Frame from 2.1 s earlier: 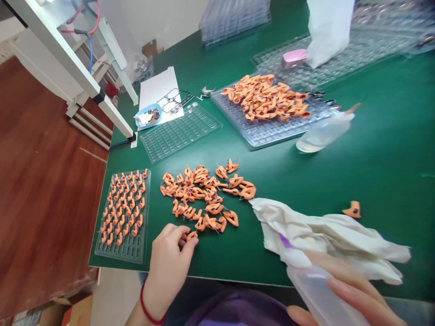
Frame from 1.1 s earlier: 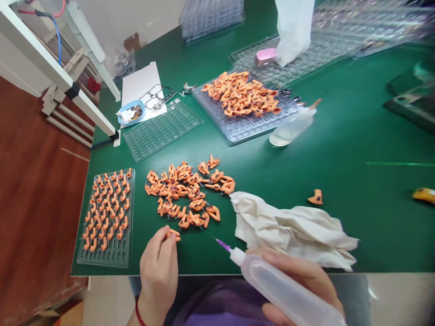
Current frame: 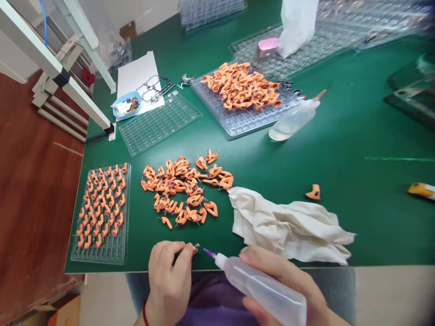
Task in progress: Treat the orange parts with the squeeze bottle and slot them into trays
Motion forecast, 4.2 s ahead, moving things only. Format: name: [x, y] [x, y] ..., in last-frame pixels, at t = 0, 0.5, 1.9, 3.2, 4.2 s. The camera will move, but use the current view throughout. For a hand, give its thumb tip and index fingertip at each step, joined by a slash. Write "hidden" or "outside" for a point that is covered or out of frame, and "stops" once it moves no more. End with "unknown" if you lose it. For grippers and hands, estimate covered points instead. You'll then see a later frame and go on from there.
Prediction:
squeeze bottle with purple nozzle: [264, 290] [263, 290] [268, 273] [274, 282] [277, 295]
curved orange plastic part: [194, 248] [195, 249] [227, 280] [232, 287] [233, 294]
left hand: [184, 250]/[193, 246] [184, 249]/[194, 246] [225, 279]/[229, 275] [227, 290]/[230, 290] [229, 296]/[236, 297]
right hand: [246, 290]/[242, 261] [244, 284]/[243, 261] [244, 276]/[247, 243] [251, 286]/[250, 249] [248, 295]/[245, 261]

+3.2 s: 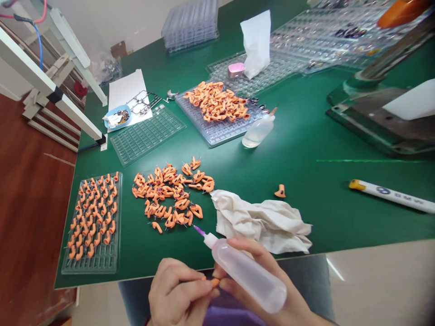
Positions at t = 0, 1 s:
squeeze bottle with purple nozzle: [248, 273] [252, 286]
right hand: [229, 279]/[229, 247] [229, 289]/[226, 258]

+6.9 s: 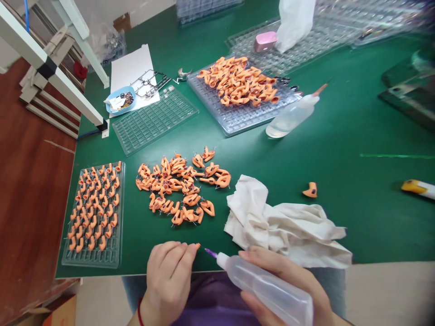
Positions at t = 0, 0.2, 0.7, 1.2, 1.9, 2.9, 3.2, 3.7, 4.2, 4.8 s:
squeeze bottle with purple nozzle: [268, 288] [269, 288] [282, 292] [295, 289] [301, 304] [293, 233] [279, 239] [270, 243] [259, 248] [311, 255]
white cloth: [285, 227] [285, 227] [285, 227] [285, 227] [285, 227] [269, 219] [248, 222] [262, 224] [279, 226] [248, 235]
curved orange plastic part: [197, 246] [197, 246] [209, 258] [234, 280] [241, 291] [232, 232] [228, 258] [216, 262] [216, 263] [247, 268]
left hand: [188, 254]/[196, 247] [189, 254]/[196, 246] [199, 263]/[209, 260] [222, 279]/[236, 281] [231, 294]/[244, 290] [233, 236]/[244, 236] [220, 264]/[239, 266] [206, 270]/[219, 268] [205, 269]/[219, 268] [236, 283]/[250, 276]
right hand: [245, 284]/[240, 257] [242, 286]/[240, 258] [251, 285]/[271, 260] [258, 282]/[270, 249] [268, 299]/[281, 269] [281, 238]/[291, 206] [266, 244]/[276, 213] unknown

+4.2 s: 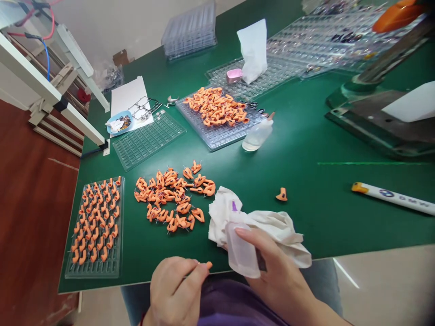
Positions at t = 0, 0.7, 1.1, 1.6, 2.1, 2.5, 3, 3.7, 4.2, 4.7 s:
squeeze bottle with purple nozzle: [242, 248] [276, 249] [253, 224] [264, 244] [275, 266] [259, 242] [280, 274] [261, 278] [253, 274] [252, 273]
white cloth: [258, 228] [232, 237] [232, 225] [234, 228] [237, 232] [226, 223] [243, 225] stops
curved orange plastic part: [209, 265] [237, 269] [226, 270] [105, 262] [115, 254] stops
curved orange plastic part: hidden hidden hidden hidden hidden [168, 229] [172, 242] [194, 255] stops
left hand: [198, 270]/[208, 267] [225, 281]/[235, 273] [213, 275]/[223, 274] [105, 274]/[112, 264] [155, 243]/[160, 239] [166, 232]/[168, 237] [168, 249]/[171, 242] [186, 261]/[192, 254] stops
right hand: [238, 251]/[239, 232] [246, 248]/[281, 225] [252, 230]/[253, 211] unknown

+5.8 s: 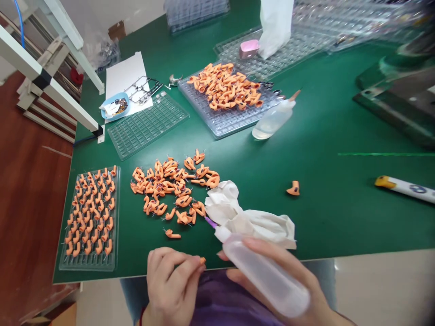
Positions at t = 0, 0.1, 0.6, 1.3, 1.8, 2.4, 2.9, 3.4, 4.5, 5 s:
squeeze bottle with purple nozzle: [264, 273] [254, 275] [262, 284] [268, 292] [313, 252] [281, 235] [288, 246] [295, 239] [290, 270] [290, 297]
white cloth: [248, 218] [248, 218] [248, 218] [248, 218] [240, 224] [229, 217] [232, 221] [245, 230] [243, 273] [238, 274]
curved orange plastic part: [202, 261] [210, 270] [225, 291] [230, 302] [247, 265] [258, 249] [250, 272] [241, 267] hidden hidden
left hand: [193, 261]/[201, 260] [201, 268]/[208, 267] [212, 284]/[219, 282] [216, 289]/[223, 290] [229, 255]/[234, 259] [218, 248]/[230, 245] [220, 264]/[225, 264] [215, 260]/[224, 262] [238, 285]/[243, 286] [233, 286]/[241, 282]
right hand: [237, 276]/[240, 243] [228, 273]/[232, 247] [234, 281]/[240, 252] [237, 291]/[242, 260] [262, 251]/[304, 227] [252, 240]/[281, 212] [252, 246]/[293, 222] [252, 232]/[299, 212] [253, 263]/[268, 234] [264, 286]/[272, 265]

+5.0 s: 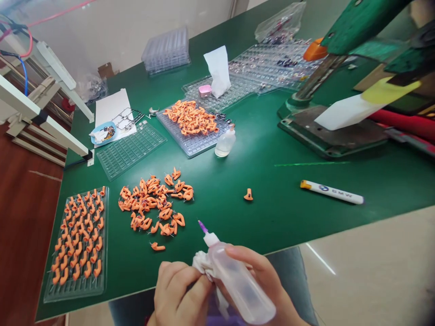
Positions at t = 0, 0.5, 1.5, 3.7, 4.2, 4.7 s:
squeeze bottle with purple nozzle: [239, 282] [286, 250] [230, 264] hidden hidden [292, 266]
white cloth: [209, 273] [237, 257] [216, 299] hidden hidden [256, 253]
curved orange plastic part: hidden [206, 276] [203, 280] [40, 300] hidden hidden
left hand: [205, 284]/[211, 279] [197, 276]/[205, 278] [198, 280]/[203, 281] outside/[179, 282] unknown
right hand: [224, 278]/[226, 258] [244, 246]/[273, 223] [212, 269]/[217, 239] unknown

